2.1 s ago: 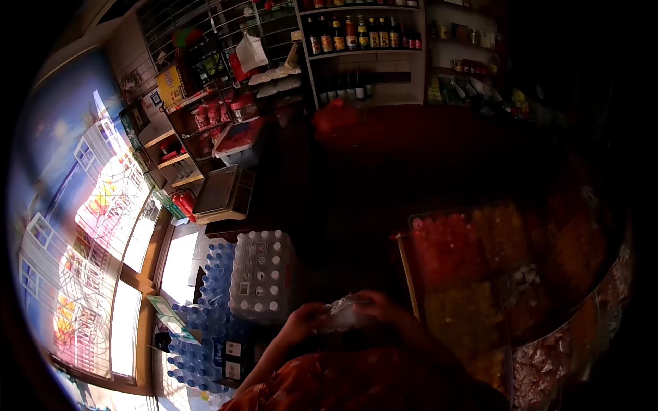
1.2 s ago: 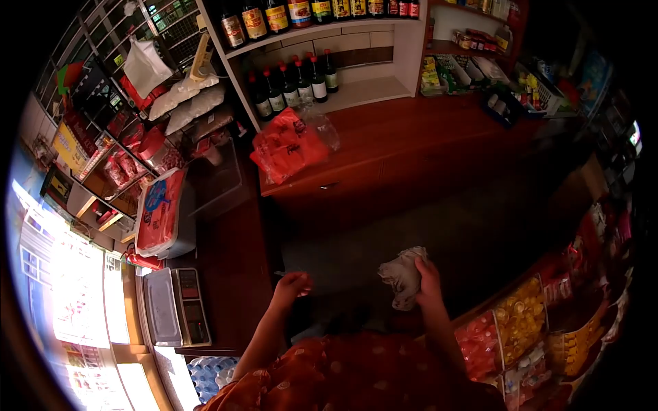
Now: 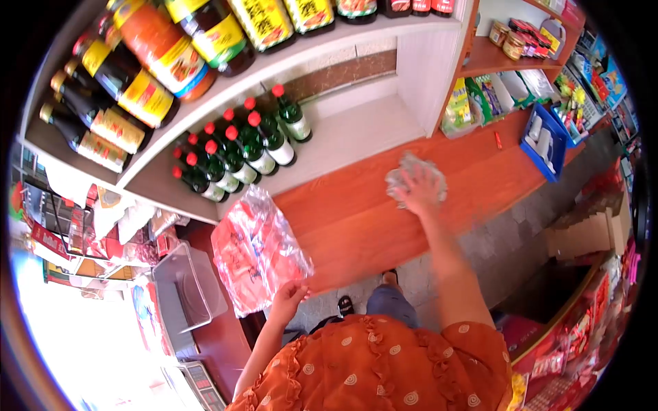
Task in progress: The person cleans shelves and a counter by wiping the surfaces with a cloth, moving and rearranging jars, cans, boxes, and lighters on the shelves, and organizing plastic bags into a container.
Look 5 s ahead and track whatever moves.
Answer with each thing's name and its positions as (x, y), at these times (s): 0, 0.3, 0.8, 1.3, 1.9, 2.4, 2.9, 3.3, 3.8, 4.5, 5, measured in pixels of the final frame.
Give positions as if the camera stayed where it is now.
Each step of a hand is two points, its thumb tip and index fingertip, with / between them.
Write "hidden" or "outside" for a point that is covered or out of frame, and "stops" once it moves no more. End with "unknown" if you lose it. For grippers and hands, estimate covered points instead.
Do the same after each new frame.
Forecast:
grey cleaning cloth: (414, 180) (447, 155) (383, 106) (380, 106) (361, 183) (349, 123) (394, 101) (415, 142) (389, 151) (441, 166) (435, 177)
left hand: (305, 286)/(307, 285) (307, 273)/(308, 273) (299, 288)/(298, 284) (273, 300)/(274, 298) (289, 288)/(290, 285) (290, 297)/(290, 295) (285, 309)/(285, 305) (275, 297)/(276, 293) (279, 284)/(279, 278) (295, 281)/(270, 258) (309, 284)/(303, 268)
right hand: (397, 190)/(404, 171) (437, 153)/(441, 148) (375, 109)/(373, 101) (368, 108)/(371, 103) (358, 194)/(351, 184) (337, 139)/(334, 129) (391, 115)/(389, 109) (409, 153)/(408, 148) (387, 168)/(387, 160) (424, 172)/(430, 159) (418, 190)/(422, 177)

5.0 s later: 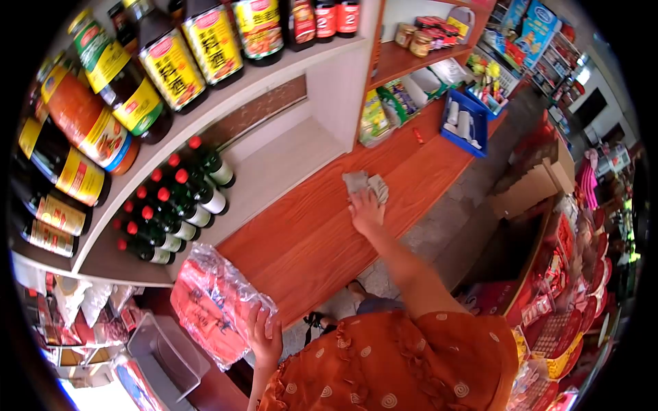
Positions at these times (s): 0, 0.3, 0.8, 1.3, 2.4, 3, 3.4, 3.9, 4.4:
grey cleaning cloth: (365, 190) (368, 185) (386, 178) (370, 186) (400, 187) (459, 149) (449, 153) (462, 147) (449, 152)
blue tray with plastic rolls: (465, 123) (465, 123) (465, 123) (465, 123) (477, 132) (520, 147) (551, 145) (568, 153) (566, 152)
left hand: (277, 323)/(267, 310) (322, 284)/(318, 273) (393, 231)/(388, 217) (376, 195)/(365, 177) (405, 197)/(401, 185) (463, 155)/(462, 147) (452, 158)/(451, 149) (466, 150)/(463, 143) (454, 155)/(453, 147)
right hand: (352, 207)/(353, 193) (351, 207)/(351, 193) (411, 180)/(403, 175) (489, 160)/(490, 159) (496, 157)/(493, 157) (530, 179)/(529, 177) (555, 171)/(554, 171) (574, 170)/(568, 171) (555, 159)/(558, 161)

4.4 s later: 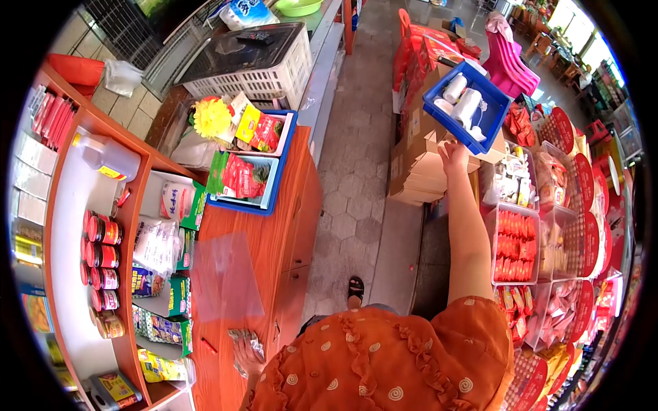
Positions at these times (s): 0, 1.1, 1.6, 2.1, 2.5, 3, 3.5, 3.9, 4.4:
grey cleaning cloth: (247, 350) (248, 348) (250, 348) (245, 350) (249, 351) (249, 351) (224, 307) (213, 227) (264, 269)
translucent plastic sheet: (226, 276) (226, 276) (226, 276) (230, 276) (238, 272) (258, 286) (332, 239) (386, 259) (366, 241)
left hand: (254, 349)/(247, 338) (255, 349)/(249, 340) (255, 349)/(249, 339) (237, 344)/(227, 340) (212, 313)/(213, 312) (232, 341)/(230, 335) (238, 308)/(226, 296) (222, 217)/(212, 207) (277, 276)/(275, 263)
right hand: (449, 145)/(458, 135) (396, 280)/(394, 278) (351, 321)/(354, 316) (248, 302)/(245, 293) (272, 307)/(268, 293) (284, 299)/(285, 290) (371, 254)/(373, 242) (428, 276)/(428, 268) (410, 252)/(410, 243)

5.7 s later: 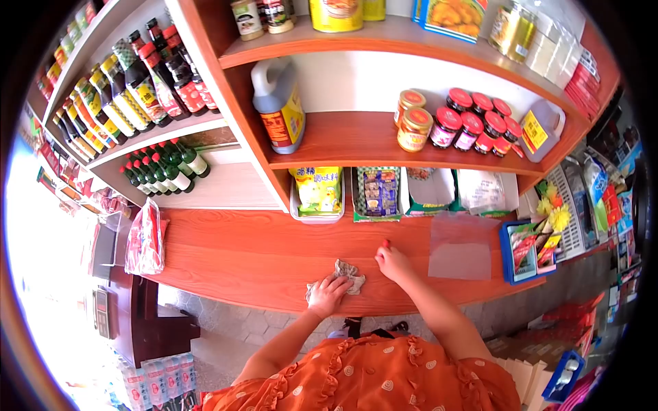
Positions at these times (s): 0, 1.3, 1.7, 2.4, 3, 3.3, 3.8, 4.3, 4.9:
grey cleaning cloth: (338, 283) (332, 130) (327, 122) (329, 127) (330, 128) (328, 127) (328, 128) (331, 131) (312, 28)
red lighter: (387, 245) (408, 268) stops
tall yellow can: (336, 13) (336, 13) (336, 13) outside outside outside stops
short yellow tub: (374, 9) (374, 9) (374, 9) (374, 9) (374, 9) (353, 10) (373, 2) stops
black-capped spice shaker: (278, 14) (278, 14) (278, 14) (278, 14) (278, 14) (278, 14) (266, 4) (257, 4) (257, 4)
left hand: (343, 292)/(350, 282) (340, 137)/(344, 126) (338, 124)/(337, 114) (339, 127)/(340, 122) (340, 128)/(341, 121) (339, 129)/(341, 120) (340, 128)/(342, 121) (345, 131)/(346, 124) (339, 23)/(336, 16)
right hand: (376, 257)/(381, 256) (432, 262)/(427, 252) (485, 193)/(481, 174) outside outside (354, 1)/outside (271, 28)/(295, 24) outside outside

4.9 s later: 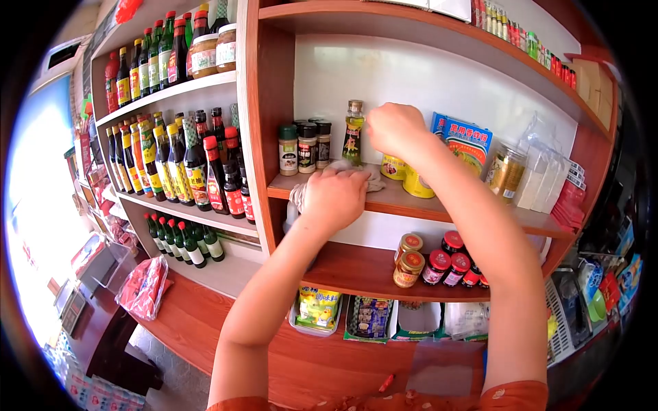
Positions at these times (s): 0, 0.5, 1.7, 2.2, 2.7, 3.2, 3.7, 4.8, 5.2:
grey cleaning cloth: (341, 182) (346, 180) (353, 185) (367, 188) (394, 168) (368, 188) (327, 184) stops
tall yellow can: (417, 181) (417, 181) (417, 181) (434, 170) (471, 178) (437, 168) (431, 169) (453, 172) (450, 175)
short yellow tub: (394, 165) hidden (373, 164) (355, 158) stops
small green oil bottle: (353, 134) (340, 132) (333, 130) stops
left hand: (361, 184)/(361, 175) (365, 184)/(365, 178) (353, 192)/(360, 182) (364, 194)/(372, 183) (410, 176)/(414, 168) (367, 193)/(372, 181) (332, 187)/(338, 176) stops
right hand: (376, 136)/(384, 134) (331, 132)/(349, 137) (378, 172)/(373, 154) (438, 175)/(415, 141) (467, 181)/(449, 143) (439, 154)/(428, 130) (446, 138)/(425, 138) (474, 149)/(447, 138) (472, 149)/(443, 137)

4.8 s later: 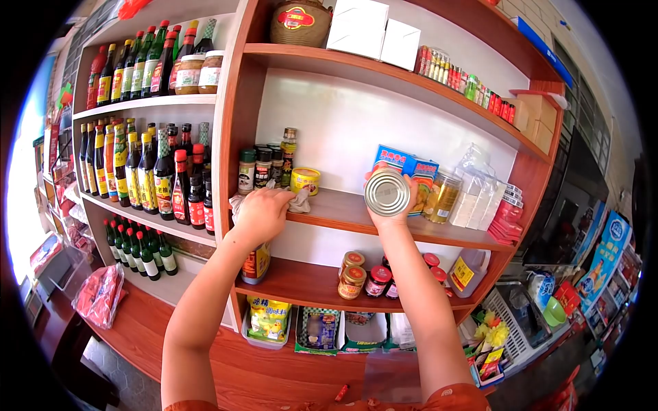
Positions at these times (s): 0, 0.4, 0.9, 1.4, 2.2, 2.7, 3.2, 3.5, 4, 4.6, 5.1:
grey cleaning cloth: (283, 201) (282, 202) (279, 202) (281, 202) (286, 201) (286, 201) (383, 216) (393, 204) (406, 227) (313, 207) (312, 206)
tall yellow can: (388, 193) (385, 195) (353, 181) (337, 180) stops
pair of blue frying mix boxes: (412, 177) (412, 177) (412, 177) (412, 177) (413, 187) (408, 187) (500, 167) (540, 235) (484, 197) (385, 177) (391, 176)
left hand: (284, 204)/(291, 195) (284, 205)/(291, 196) (284, 204)/(291, 195) (284, 203)/(291, 195) (286, 204)/(293, 197) (288, 205)/(294, 196) (382, 213)/(379, 209) (400, 205)/(398, 203) (409, 233)/(411, 224) (311, 209)/(317, 200) (312, 210)/(318, 201)
right hand: (408, 175)/(384, 165) (406, 175)/(380, 165) (365, 155)/(362, 150) (325, 157)/(345, 154) (409, 169)/(408, 156) (398, 184)/(399, 156) (507, 164)/(509, 139) (554, 244)/(563, 214) (490, 199)/(496, 170) (382, 177)/(380, 145) (336, 171)/(340, 162)

